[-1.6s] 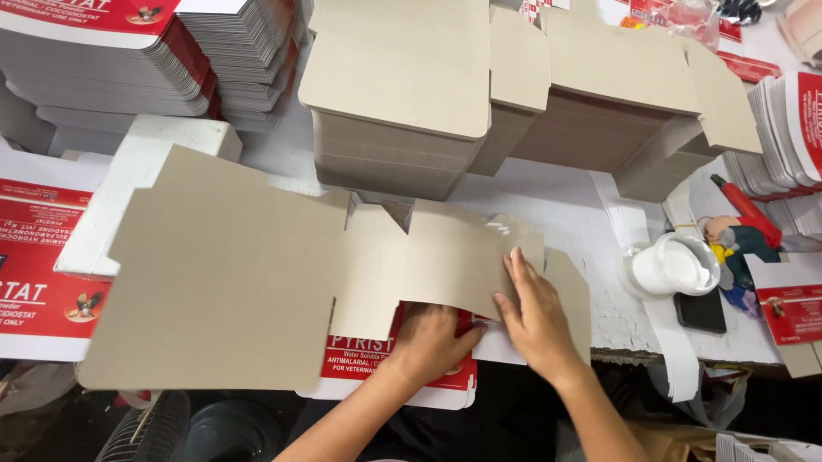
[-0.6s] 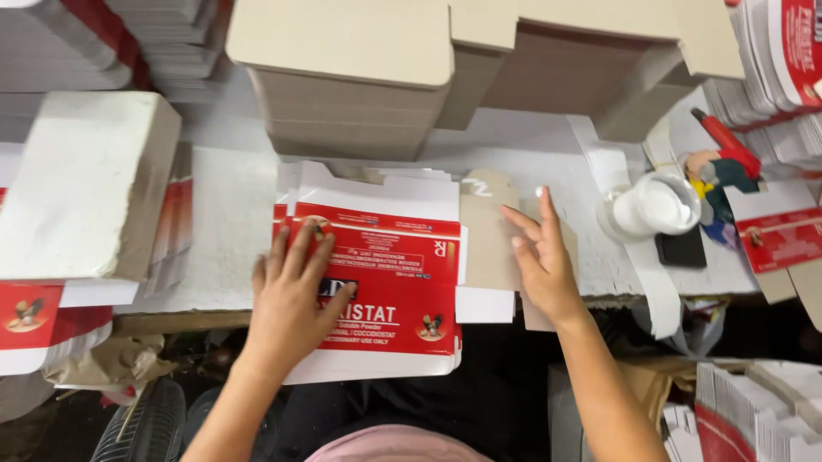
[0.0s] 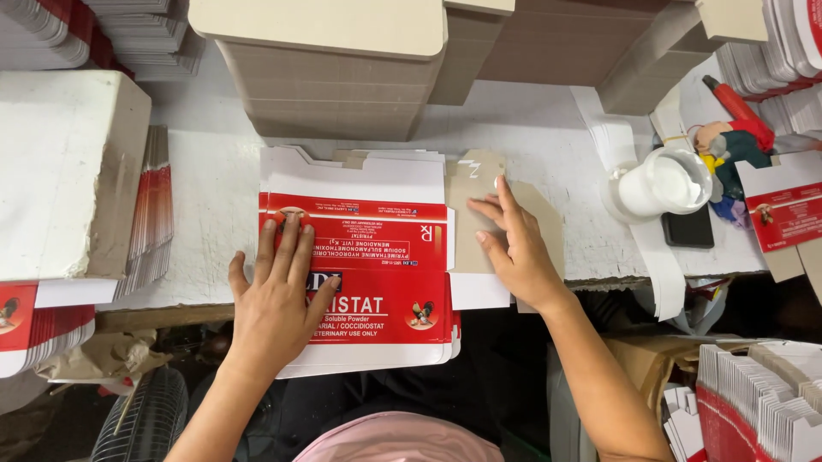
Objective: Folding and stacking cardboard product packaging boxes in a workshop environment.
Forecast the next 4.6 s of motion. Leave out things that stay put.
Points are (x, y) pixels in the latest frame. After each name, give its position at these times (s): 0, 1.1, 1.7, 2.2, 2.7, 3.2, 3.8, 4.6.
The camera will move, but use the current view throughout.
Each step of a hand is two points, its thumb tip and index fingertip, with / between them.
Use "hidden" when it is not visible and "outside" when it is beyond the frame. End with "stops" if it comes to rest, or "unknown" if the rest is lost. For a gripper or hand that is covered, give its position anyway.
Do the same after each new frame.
red and white Pyristat box blank with grey-brown reverse: (375, 257) (381, 265) (382, 275) (381, 268) (380, 267) (381, 261) stops
left hand: (335, 281)/(305, 229) (357, 373)/(353, 298) (364, 387)/(349, 293) (344, 364)/(351, 288) (351, 376)/(347, 295) (354, 360)/(351, 289) (353, 362)/(349, 289) (361, 372)/(345, 281)
right hand: (477, 234)/(502, 174) (483, 233)/(500, 175) (482, 237)/(500, 180) (484, 235)/(508, 178) outside (518, 226)/(507, 183) (486, 234)/(460, 220) (575, 242)/(575, 203)

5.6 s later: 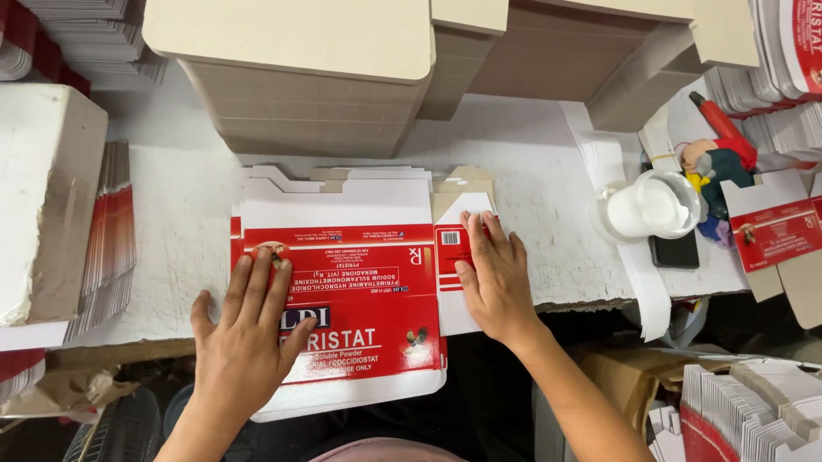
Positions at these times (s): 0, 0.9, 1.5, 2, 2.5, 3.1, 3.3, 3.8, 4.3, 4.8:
left hand: (310, 322)/(282, 265) (303, 318)/(276, 258) (267, 284)/(234, 237) unknown
right hand: (458, 264)/(474, 215) (457, 262)/(474, 214) (457, 262)/(478, 213) (456, 269)/(477, 218) (455, 267)/(477, 216) (455, 266)/(479, 214) (456, 266)/(480, 214) (458, 268)/(480, 217) (455, 272)/(485, 222) (457, 271)/(495, 218)

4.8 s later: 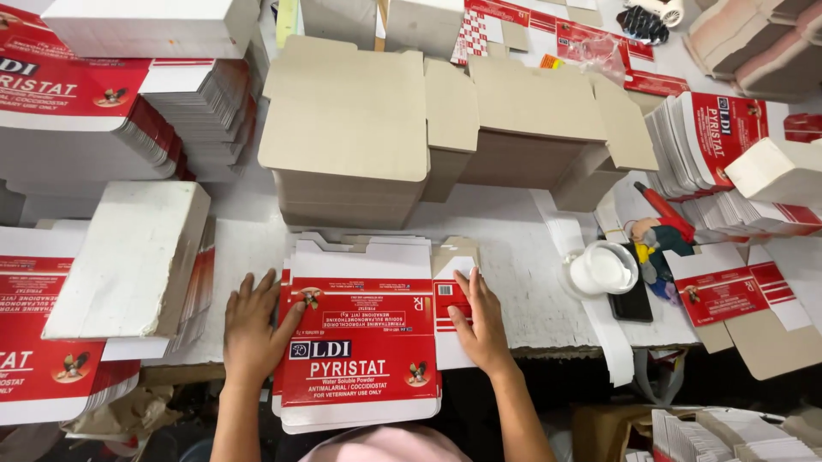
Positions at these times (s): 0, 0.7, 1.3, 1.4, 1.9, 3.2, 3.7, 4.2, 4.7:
red and white Pyristat box blank with grey-brown reverse: (443, 109) (443, 109) (443, 109) (443, 109) (443, 109) (443, 109) (440, 104) (441, 108) (309, 340)
left hand: (300, 307)/(279, 280) (271, 315)/(260, 319) (260, 313)/(252, 346) (268, 313)/(261, 345) (279, 317)/(272, 347) (440, 331)/(432, 285) (434, 335)/(426, 287) (433, 332)/(425, 285) (270, 337)/(276, 285)
right hand: (449, 309)/(476, 267) (452, 307)/(476, 266) (448, 308)/(474, 267) (448, 308)/(474, 266) (449, 308)/(473, 266) (457, 302)/(479, 261) (463, 161)/(457, 109) (469, 138)/(455, 92) (392, 364)/(391, 320)

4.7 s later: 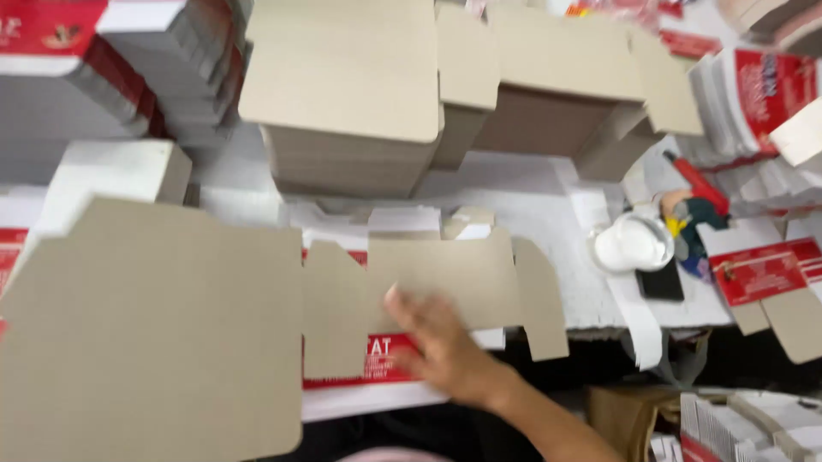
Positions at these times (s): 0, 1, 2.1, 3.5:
red and white Pyristat box blank with grey-brown reverse: (315, 308) (379, 302) stops
left hand: (270, 302)/(277, 246) (347, 305)/(316, 257) (337, 302)/(314, 256) (362, 418)/(357, 320)
right hand: (406, 334)/(406, 286) (599, 291)/(570, 216) (447, 278)/(470, 226) (549, 238)/(695, 207)

